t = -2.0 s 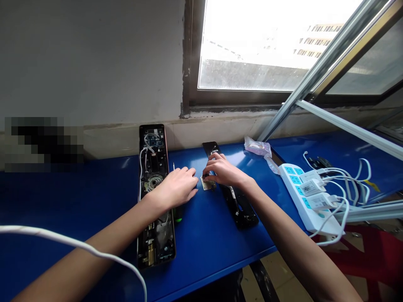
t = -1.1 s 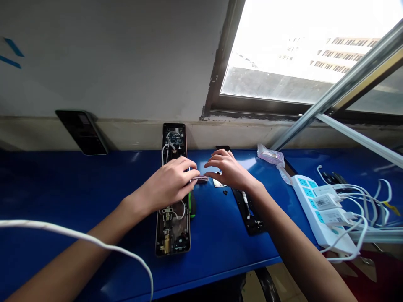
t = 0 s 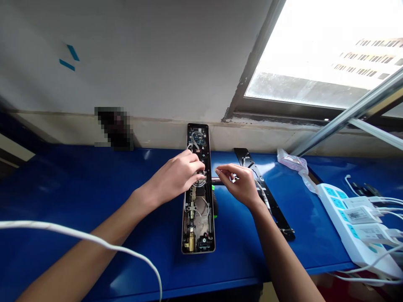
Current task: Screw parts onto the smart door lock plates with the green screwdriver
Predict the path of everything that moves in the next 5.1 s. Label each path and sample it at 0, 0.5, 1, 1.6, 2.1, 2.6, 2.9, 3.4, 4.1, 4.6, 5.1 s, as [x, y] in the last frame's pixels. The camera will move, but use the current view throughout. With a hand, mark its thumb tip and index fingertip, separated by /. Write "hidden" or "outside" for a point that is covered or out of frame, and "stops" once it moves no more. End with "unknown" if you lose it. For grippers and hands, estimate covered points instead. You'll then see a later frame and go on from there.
green and black screwdriver: [213, 195] [213, 195] [213, 195] [213, 195] [213, 195] [214, 190] [217, 191] [223, 184] [223, 181] [228, 179] [234, 179]
left hand: [204, 177]/[204, 173] [238, 178]/[235, 178] [241, 182]/[241, 182] [240, 181]/[239, 180] [220, 176]/[221, 176] [196, 183]/[193, 187] [192, 185]/[171, 190] [200, 182]/[193, 181] [200, 180]/[194, 179] [192, 185]/[183, 187] [188, 182]/[186, 178]
right hand: [217, 171]/[217, 173] [258, 164]/[250, 172] [263, 162]/[255, 177] [267, 162]/[256, 172] [238, 171]/[235, 181] [213, 196]/[222, 195] [215, 194]/[220, 192] [219, 184]/[227, 185] [220, 183]/[226, 182] [227, 183]/[232, 179] [234, 182]/[240, 180]

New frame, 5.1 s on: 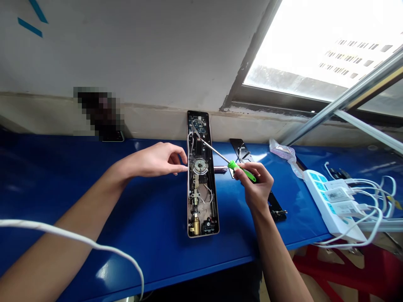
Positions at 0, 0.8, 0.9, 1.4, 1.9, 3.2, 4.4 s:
green and black screwdriver: [236, 168] [230, 143] [227, 143] [220, 148] [225, 149] [224, 154] [228, 153]
left hand: [191, 172]/[186, 168] [190, 174]/[198, 174] [190, 175]/[198, 175] [188, 178]/[190, 175] [195, 188]/[190, 175] [195, 186]/[191, 177] [191, 178]/[192, 175]
right hand: [235, 171]/[241, 169] [219, 147]/[228, 136] [216, 146]/[223, 136] [211, 152]/[216, 144] [208, 151]/[217, 144] [222, 159]/[213, 141] [220, 153]/[214, 142]

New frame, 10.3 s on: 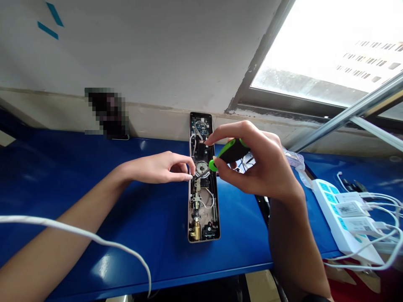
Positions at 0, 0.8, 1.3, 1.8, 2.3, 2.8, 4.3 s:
green and black screwdriver: [222, 157] [222, 158] [235, 151] [244, 150] [278, 165] [306, 174] [215, 163]
left hand: [193, 178]/[192, 178] [193, 179]/[193, 179] [193, 179]/[193, 178] [203, 177]/[202, 179] [227, 183]/[226, 187] [235, 185]/[236, 190] [188, 189]/[194, 174]
right hand: [220, 161]/[210, 144] [220, 163]/[210, 143] [238, 160]/[237, 136] [248, 156]/[250, 133] [276, 168]/[269, 153] [304, 174]/[293, 155] [216, 167]/[209, 159]

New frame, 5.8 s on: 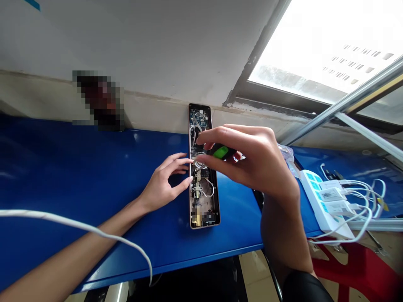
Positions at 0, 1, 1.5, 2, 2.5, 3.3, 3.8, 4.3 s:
green and black screwdriver: [215, 154] [216, 156] [216, 153] [213, 154] [211, 154] [209, 151] [210, 151] [234, 144]
right hand: [208, 158]/[197, 146] [215, 156]/[197, 144] [219, 156]/[198, 141] [215, 157]/[193, 140] [212, 157]/[194, 144] [210, 157]/[192, 139] [207, 158]/[193, 142] [233, 150]/[228, 128]

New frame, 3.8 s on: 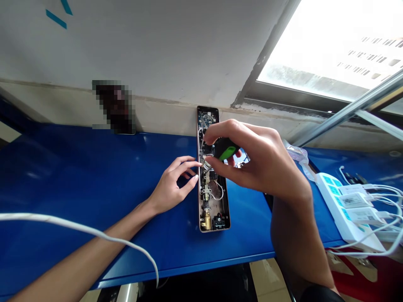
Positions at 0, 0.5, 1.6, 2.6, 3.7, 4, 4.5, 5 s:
green and black screwdriver: [220, 153] [246, 145] [304, 157] [294, 146] [256, 148] [253, 150] [257, 157] [258, 159]
left hand: [197, 177]/[202, 168] [202, 176]/[207, 165] [235, 175]/[240, 180] [232, 162]/[237, 160] [207, 177]/[218, 167] [209, 179]/[220, 169] [207, 173]/[213, 159] [208, 174]/[215, 160]
right hand: [218, 160]/[204, 144] [244, 152]/[240, 129] [302, 156]/[296, 141] [292, 148]/[290, 136] [254, 151]/[251, 144] [250, 151]/[248, 145] [236, 148]/[258, 157] [256, 161]/[245, 155]

